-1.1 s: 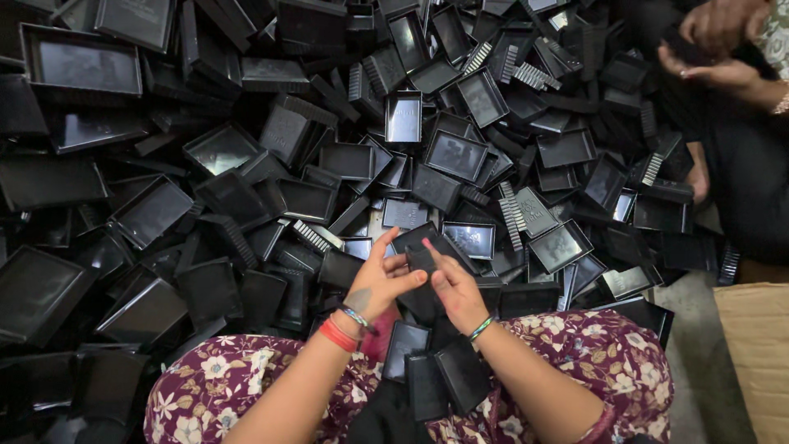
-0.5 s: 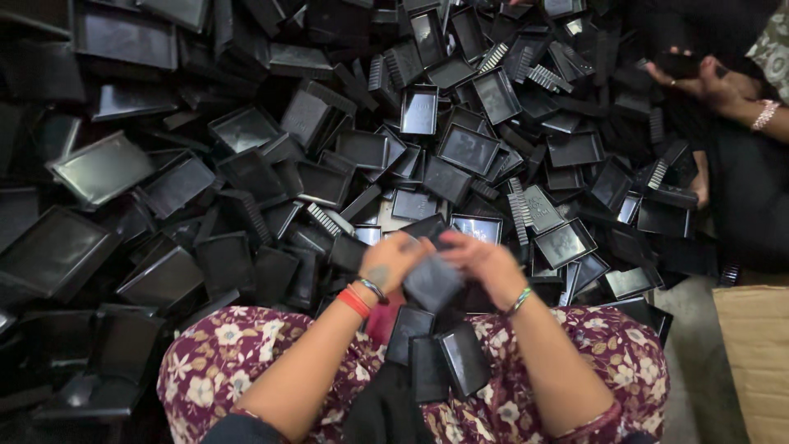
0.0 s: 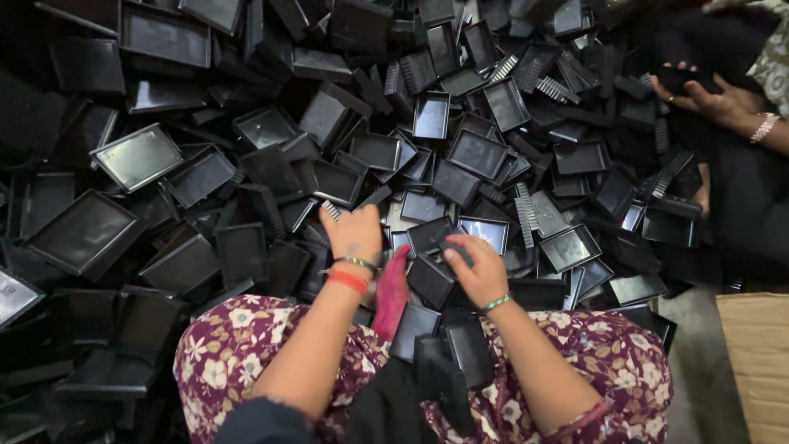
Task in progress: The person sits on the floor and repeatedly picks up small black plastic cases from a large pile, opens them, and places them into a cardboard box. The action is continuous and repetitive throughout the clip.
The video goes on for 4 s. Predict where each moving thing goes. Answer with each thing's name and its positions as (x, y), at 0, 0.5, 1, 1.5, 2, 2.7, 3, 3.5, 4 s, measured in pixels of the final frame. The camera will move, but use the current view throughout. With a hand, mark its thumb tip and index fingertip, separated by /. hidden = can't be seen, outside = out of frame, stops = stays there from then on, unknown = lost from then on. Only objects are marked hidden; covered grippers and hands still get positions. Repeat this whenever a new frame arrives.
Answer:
black plastic case tray: (457, 253) (454, 249) (462, 241) (456, 247) (447, 249) (438, 286) (404, 353) hidden hidden
ribbed black plastic case half: (330, 213) (350, 224) (390, 234) (433, 244) (438, 244) (427, 286) (404, 353) hidden hidden
embossed black plastic case lid: (271, 174) (271, 174) (271, 174) (271, 174) (271, 174) (271, 174) (301, 172) (437, 213) (439, 232)
black plastic case tray: hidden hidden hidden hidden hidden hidden (428, 277) (456, 258) (449, 248)
left hand: (368, 218)/(370, 220) (337, 207)/(321, 197) (384, 234)/(381, 224) (419, 246)/(401, 203) (446, 268)/(438, 218) (388, 200)/(368, 202) (348, 202)/(336, 192) (408, 229)/(406, 217) (441, 243)/(425, 202)
right hand: (449, 254)/(451, 240) (476, 240)/(444, 239) (488, 239)/(457, 232) (463, 255)/(448, 241) (460, 261)/(454, 239) (462, 280)/(448, 264) (436, 304)/(423, 282) (471, 255)/(452, 237) (464, 268)/(462, 234)

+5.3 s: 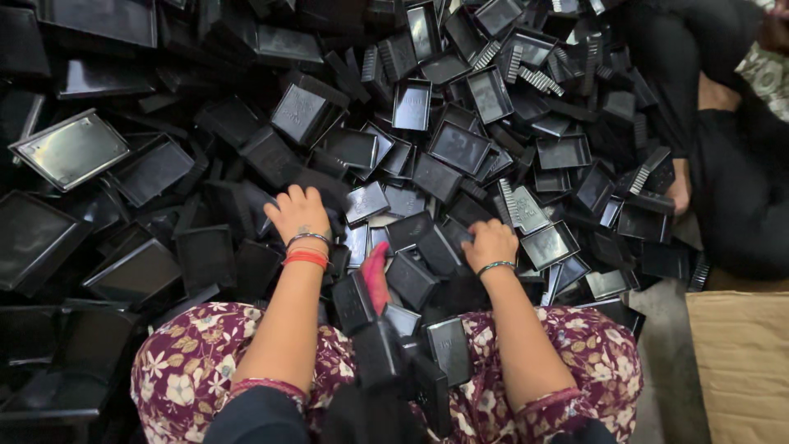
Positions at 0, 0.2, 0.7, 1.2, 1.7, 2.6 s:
ribbed black plastic case half: (470, 217) (469, 221) (473, 217) (465, 222) (464, 220) (411, 257)
glossy black plastic case half: hidden hidden hidden hidden (362, 213) (395, 241)
left hand: (309, 197)/(306, 196) (355, 209)/(344, 203) (408, 198)/(409, 187) (406, 191)/(406, 168) (369, 224)/(359, 196) (406, 240)/(388, 221)
right hand: (463, 248)/(473, 228) (475, 238)/(485, 222) (460, 229)/(468, 213) (464, 224)/(461, 218) (481, 220)/(464, 217) (406, 279)/(411, 244)

